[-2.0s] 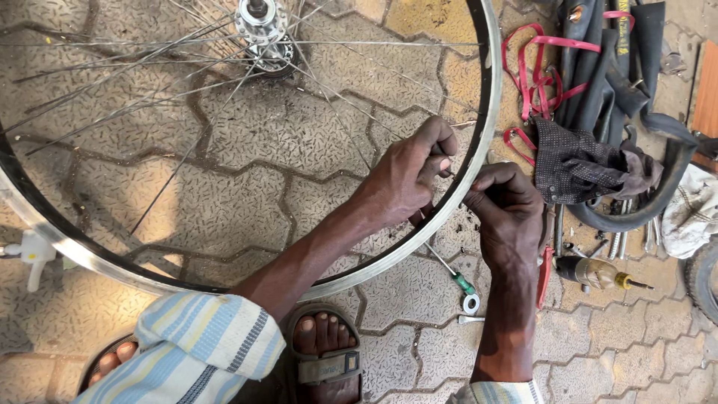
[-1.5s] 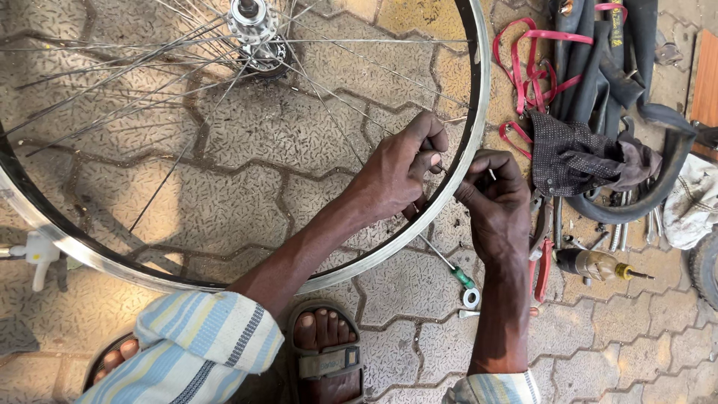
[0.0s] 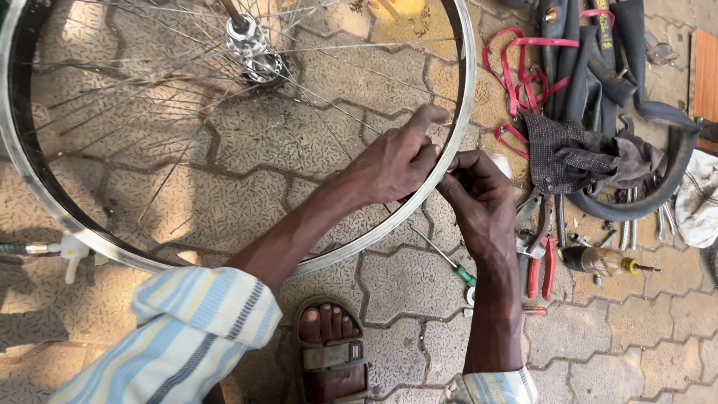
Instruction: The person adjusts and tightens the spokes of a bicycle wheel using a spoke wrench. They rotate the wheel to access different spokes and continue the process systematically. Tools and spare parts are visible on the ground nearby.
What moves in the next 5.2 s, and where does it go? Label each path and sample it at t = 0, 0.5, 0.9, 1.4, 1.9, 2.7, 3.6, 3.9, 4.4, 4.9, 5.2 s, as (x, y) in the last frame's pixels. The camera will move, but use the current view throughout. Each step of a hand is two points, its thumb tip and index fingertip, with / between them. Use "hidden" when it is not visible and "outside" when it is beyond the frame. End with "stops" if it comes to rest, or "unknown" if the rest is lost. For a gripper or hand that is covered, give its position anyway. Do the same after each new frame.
bicycle wheel with silver rim: (254, 52) (254, 50) (259, 47) (257, 60) (259, 66) (259, 64) (259, 55) (259, 52) (262, 46) stops
left hand: (427, 153)/(433, 119) (443, 150)/(445, 101) (377, 142)/(370, 99) (398, 173)/(383, 163) (397, 172)/(378, 148) (399, 173)/(395, 170) (391, 173)/(372, 148) (388, 161)/(398, 141) (411, 190)/(430, 162) (335, 114)/(338, 85) (245, 76)/(216, 18)
right hand: (438, 174)/(443, 166) (434, 177)/(439, 169) (440, 167)/(444, 164) (454, 201)/(444, 185) (449, 216)/(447, 206) (416, 217)/(430, 207) (417, 218)/(419, 214) (418, 215)/(423, 209) (414, 211)/(425, 198) (422, 205)/(427, 196) (421, 201)/(427, 190)

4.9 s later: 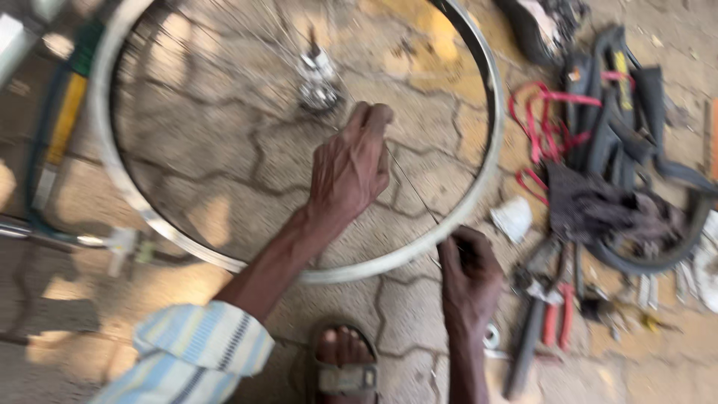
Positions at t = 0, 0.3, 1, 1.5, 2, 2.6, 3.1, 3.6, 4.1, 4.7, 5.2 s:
left hand: (371, 147)/(378, 122) (294, 106)/(278, 55) (277, 94)/(275, 54) (293, 121)/(289, 117) (298, 117)/(282, 133) (260, 115)/(257, 117) (295, 132)/(289, 146) (338, 157)/(324, 149) (353, 166)/(351, 156) (412, 183)/(405, 159) (440, 219)/(456, 200)
right hand: (445, 240)/(450, 232) (444, 236)/(451, 226) (450, 228)/(453, 224) (462, 216)/(463, 213) (461, 217)/(466, 207) (462, 218)/(467, 210) (458, 216)/(466, 208) (448, 215)/(453, 227) (479, 172)/(487, 180) (500, 204)/(503, 190) (496, 228)/(495, 217)

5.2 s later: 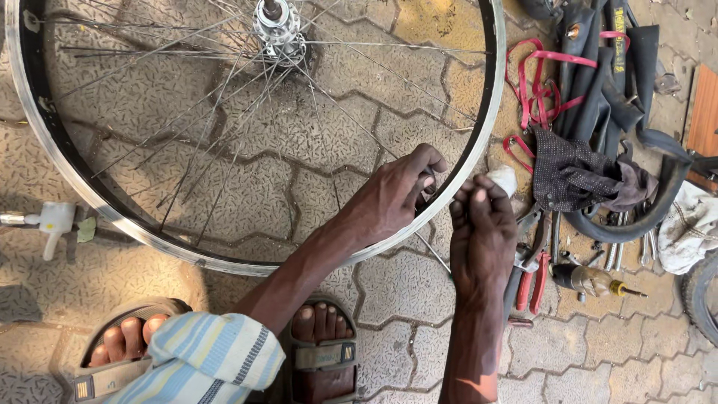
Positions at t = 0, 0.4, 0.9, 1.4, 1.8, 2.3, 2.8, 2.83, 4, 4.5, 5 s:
left hand: (423, 187)/(442, 167) (432, 180)/(447, 156) (436, 185)/(447, 166) (432, 178)/(439, 161) (443, 161)/(459, 139) (448, 161)/(466, 125) (414, 157)/(404, 163) (416, 158)/(407, 163) (345, 119)/(301, 77) (391, 178)/(387, 181) (403, 175)/(398, 177)
right hand: (481, 196)/(480, 185) (460, 196)/(470, 192) (452, 206)/(465, 202) (449, 196)/(453, 188) (456, 188)/(467, 175) (453, 184)/(463, 178) (442, 187)/(448, 175) (444, 189)/(449, 177) (449, 175)/(448, 166) (452, 221)/(444, 208) (440, 233)/(441, 223)

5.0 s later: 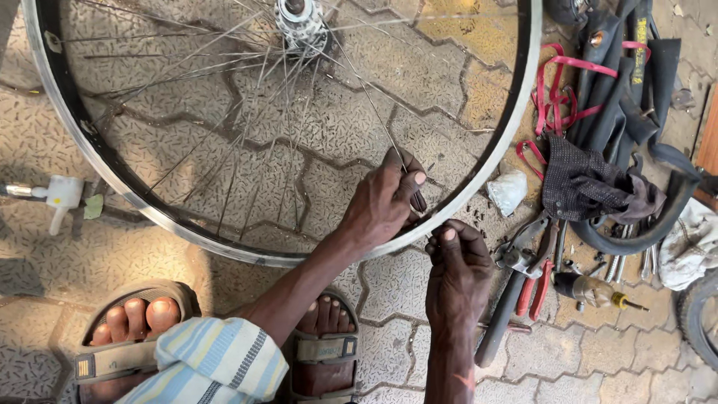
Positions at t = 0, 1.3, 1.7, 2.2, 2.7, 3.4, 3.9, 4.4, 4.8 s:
bicycle wheel with silver rim: (301, 25) (302, 33) (301, 30) (300, 30) (300, 25) (302, 11) stops
left hand: (415, 172)/(409, 174) (425, 174)/(415, 172) (422, 171)/(415, 173) (426, 174)/(418, 170) (414, 158)/(386, 142) outside unknown
right hand: (449, 233)/(450, 223) (432, 224)/(447, 218) (428, 220)/(436, 208) (431, 220)/(442, 213) (435, 217)/(441, 206) (449, 205)/(450, 196) (446, 204)/(456, 194) (451, 199)/(449, 193) (451, 205)/(456, 198)

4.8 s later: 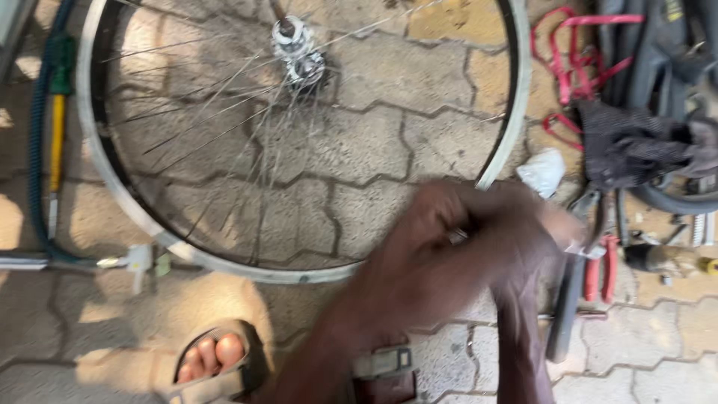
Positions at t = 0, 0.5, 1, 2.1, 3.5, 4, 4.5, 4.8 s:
left hand: (525, 245)/(517, 259) (478, 184)/(489, 164) (482, 187)/(494, 136) (293, 115)/(284, 112) (368, 126)/(347, 119) (440, 159)/(434, 153) (466, 160)/(461, 159) (465, 157)/(463, 157)
right hand: (479, 199)/(483, 191) (480, 196)/(484, 192) (479, 195)/(480, 193) (493, 188)/(488, 172) (483, 170)/(500, 136) (499, 159)/(501, 135) (440, 242)/(437, 241) (461, 220)/(461, 209)

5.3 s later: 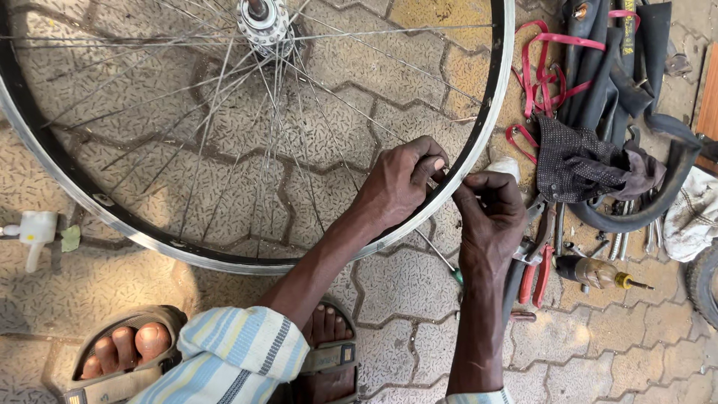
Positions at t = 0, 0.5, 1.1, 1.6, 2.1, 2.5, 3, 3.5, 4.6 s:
bicycle wheel with silver rim: (266, 28) (265, 26) (259, 11) (262, 10) (259, 11) (263, 14) (260, 26) (256, 24) (267, 31)
left hand: (439, 162)/(435, 166) (434, 164)/(440, 169) (458, 146)/(437, 149) (469, 138)/(466, 99) (437, 137)/(442, 100) (450, 127)/(440, 94) (373, 156)/(325, 103) (386, 171)/(378, 170) (391, 168)/(401, 147)
right hand: (456, 186)/(471, 181) (450, 179)/(460, 167) (462, 169)/(466, 153) (454, 171)/(460, 160) (447, 173)/(453, 163) (454, 181)/(460, 167) (479, 225)/(477, 219) (453, 213)/(454, 206) (435, 183)/(434, 188)

